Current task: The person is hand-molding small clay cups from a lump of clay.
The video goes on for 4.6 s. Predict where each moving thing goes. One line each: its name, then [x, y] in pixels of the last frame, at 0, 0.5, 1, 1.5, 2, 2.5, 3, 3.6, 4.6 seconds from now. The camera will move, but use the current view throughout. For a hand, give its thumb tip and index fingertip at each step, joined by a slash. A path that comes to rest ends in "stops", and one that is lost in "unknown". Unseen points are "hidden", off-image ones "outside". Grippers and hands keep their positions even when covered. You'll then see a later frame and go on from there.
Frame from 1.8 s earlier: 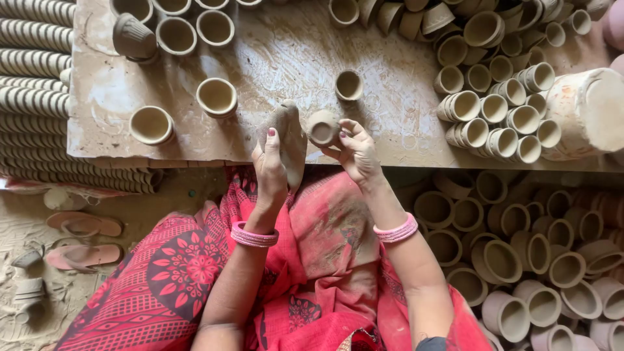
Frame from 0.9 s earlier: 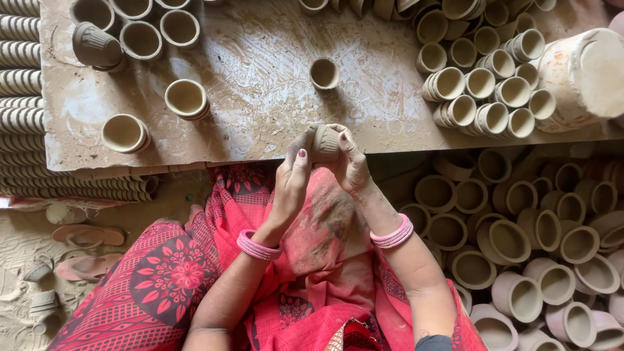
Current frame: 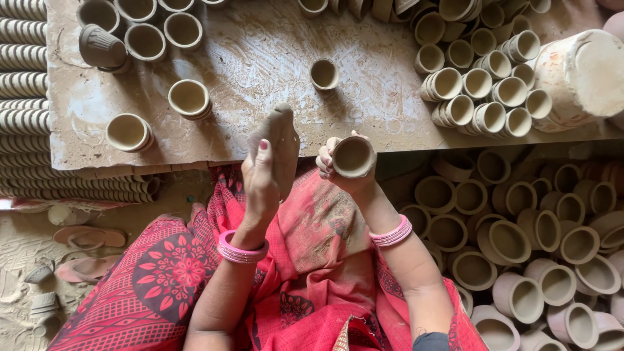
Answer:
small ribbed clay cup: [352, 157] [317, 174] [285, 189] [286, 186] [284, 184] [281, 182] [285, 187] hidden [272, 199]
clay-stained smoothing cloth: [281, 144] [283, 178] [294, 211] [289, 206] [279, 186] [285, 201] [285, 207] hidden [270, 176]
left hand: [262, 142]/[278, 117] [349, 203]/[356, 164] [277, 166]/[281, 147] [281, 158]/[287, 143] [329, 194]/[337, 174] [275, 156]/[275, 136] [275, 164]/[292, 149] [294, 172]/[296, 150] [268, 156]/[288, 149]
right hand: [359, 131]/[338, 153] [317, 173]/[300, 178] [289, 182]/[296, 187] [286, 181]/[294, 186] [298, 176]/[286, 168] [284, 179]/[289, 180] [285, 179]/[289, 177] [283, 184]/[283, 184] [263, 202]/[279, 191]

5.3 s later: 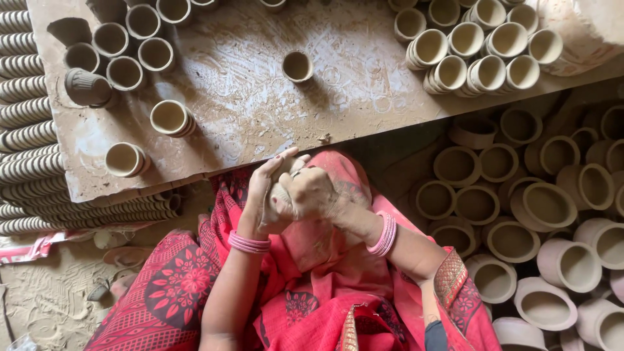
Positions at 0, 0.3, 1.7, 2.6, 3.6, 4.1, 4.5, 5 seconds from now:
small ribbed clay cup: [281, 198] hidden hidden [312, 152] [305, 152] [309, 152] [314, 159] [304, 153]
clay-stained smoothing cloth: [280, 175] [265, 196] hidden hidden [300, 169] [278, 170] [308, 197] [301, 192]
left hand: [280, 156]/[298, 149] [278, 159]/[281, 138] [292, 164]/[288, 142] [306, 156]/[298, 139] [316, 172]/[314, 165] [312, 178]/[314, 162] [321, 189]/[321, 168] [309, 174]/[309, 161]
right hand: [275, 191]/[290, 184] [288, 185]/[287, 183] [285, 168]/[281, 190] [324, 128]/[309, 145] [310, 135]/[309, 147] [315, 135]/[310, 145] [321, 145]/[307, 146] [307, 142]/[302, 144]

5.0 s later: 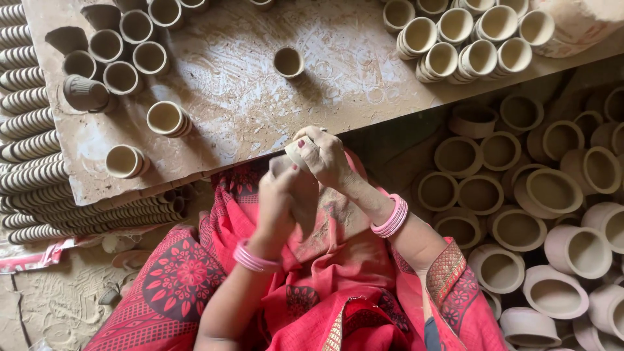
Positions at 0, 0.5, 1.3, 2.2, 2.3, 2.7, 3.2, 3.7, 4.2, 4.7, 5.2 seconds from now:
small ribbed clay cup: [300, 153] [305, 151] [306, 155] [298, 154] [297, 154] [302, 158] [298, 152] [295, 149] [295, 149] [295, 153] [287, 150]
clay-stained smoothing cloth: [301, 191] [298, 175] [298, 180] [275, 185] [272, 186] [293, 177] [273, 184] [277, 189] [285, 181] [292, 173] [277, 176]
left hand: [307, 173]/[307, 161] [317, 186]/[315, 165] [304, 174]/[304, 163] [305, 171]/[309, 170] [305, 172]/[307, 165] [310, 173]/[311, 169] [306, 176]/[307, 164] [314, 175]/[307, 159] [306, 174]/[309, 160] [302, 172]/[303, 169] [293, 167]/[295, 166]

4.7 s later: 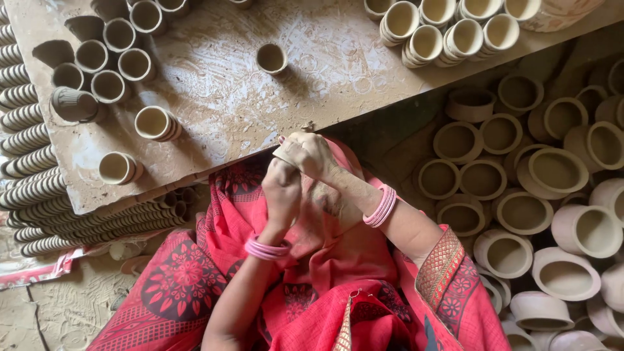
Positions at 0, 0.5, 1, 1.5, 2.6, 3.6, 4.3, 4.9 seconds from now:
small ribbed clay cup: [287, 153] [281, 151] [284, 148] [284, 150] [282, 153] [282, 151] [295, 137] [282, 153]
clay-stained smoothing cloth: [286, 174] [271, 177] [257, 180] [285, 185] [257, 186] [256, 187] [268, 179] [272, 164]
left hand: [296, 171]/[296, 169] [286, 167]/[289, 166] [291, 170]/[292, 160] [286, 164]/[287, 155] [292, 172]/[291, 164] [292, 169]/[288, 165] [259, 155]/[261, 143] [283, 158]/[259, 129]
right hand: [286, 140]/[286, 148] [285, 139]/[286, 148] [286, 133]/[282, 145] [287, 138]/[280, 141] [281, 140]/[286, 151] [285, 134]/[285, 147] [305, 109]/[288, 125] [273, 164]/[278, 166]

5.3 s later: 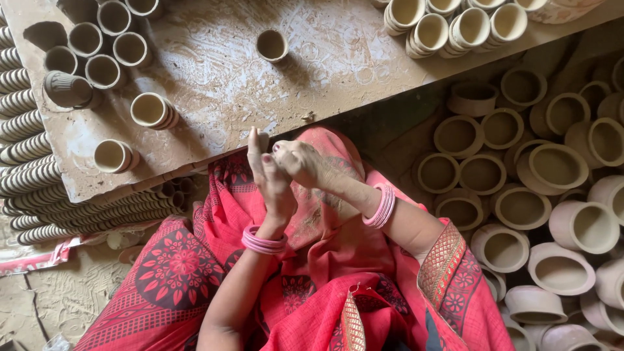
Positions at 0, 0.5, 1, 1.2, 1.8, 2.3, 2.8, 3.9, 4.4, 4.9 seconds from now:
small ribbed clay cup: [277, 158] [278, 172] hidden hidden hidden [280, 171] hidden hidden [272, 171] [274, 172]
clay-stained smoothing cloth: [265, 148] [269, 157] [287, 157] [285, 159] [281, 164] [281, 197] [282, 162] hidden [266, 153] [284, 172]
left hand: [266, 156]/[254, 131] [257, 149]/[258, 131] [322, 185]/[305, 153] [290, 170]/[283, 147] [302, 172]/[292, 147] [261, 146]/[278, 133] [297, 166]/[293, 145] [273, 159]/[271, 137] [259, 146]/[264, 125] [293, 168]/[282, 143]
right hand: [279, 160]/[282, 157] [273, 167]/[286, 169] [282, 174]/[278, 168] [274, 168]/[281, 164] [286, 178]/[274, 166] [270, 165]/[287, 156] [285, 161]/[280, 154] [275, 171]/[278, 167] [263, 171]/[277, 163] [274, 173]/[276, 165]

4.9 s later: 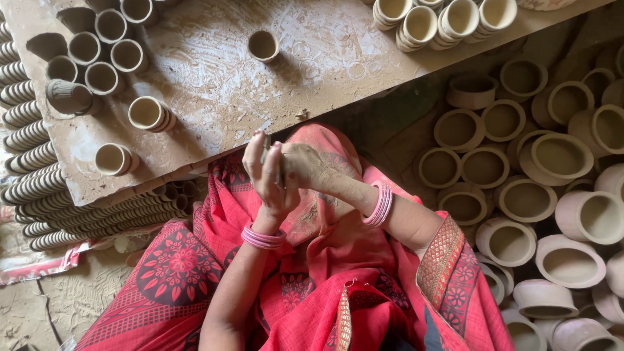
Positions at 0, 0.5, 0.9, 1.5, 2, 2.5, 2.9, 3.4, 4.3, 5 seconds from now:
small ribbed clay cup: [271, 171] [272, 171] [272, 170] [272, 169] [275, 164] [278, 160] [275, 161] [272, 163] hidden [273, 170]
clay-stained smoothing cloth: [279, 171] [267, 151] [284, 172] [268, 150] [279, 168] [287, 189] [284, 193] [274, 193] [284, 193] [274, 195]
left hand: [287, 167]/[275, 141] [250, 146]/[262, 124] [290, 161]/[279, 136] [252, 139]/[269, 123] [294, 162]/[272, 132] [259, 144]/[271, 127] [261, 151]/[258, 127] [252, 140]/[266, 124] [270, 149]/[266, 124] [256, 141]/[276, 128]
right hand: [272, 172]/[273, 164] [267, 165]/[277, 159] [276, 170]/[271, 162] [263, 168]/[278, 158] [274, 162]/[271, 153] [268, 154]/[283, 146] [268, 148]/[277, 146] [261, 157]/[277, 150] [271, 146]/[279, 152] [260, 165]/[277, 152]

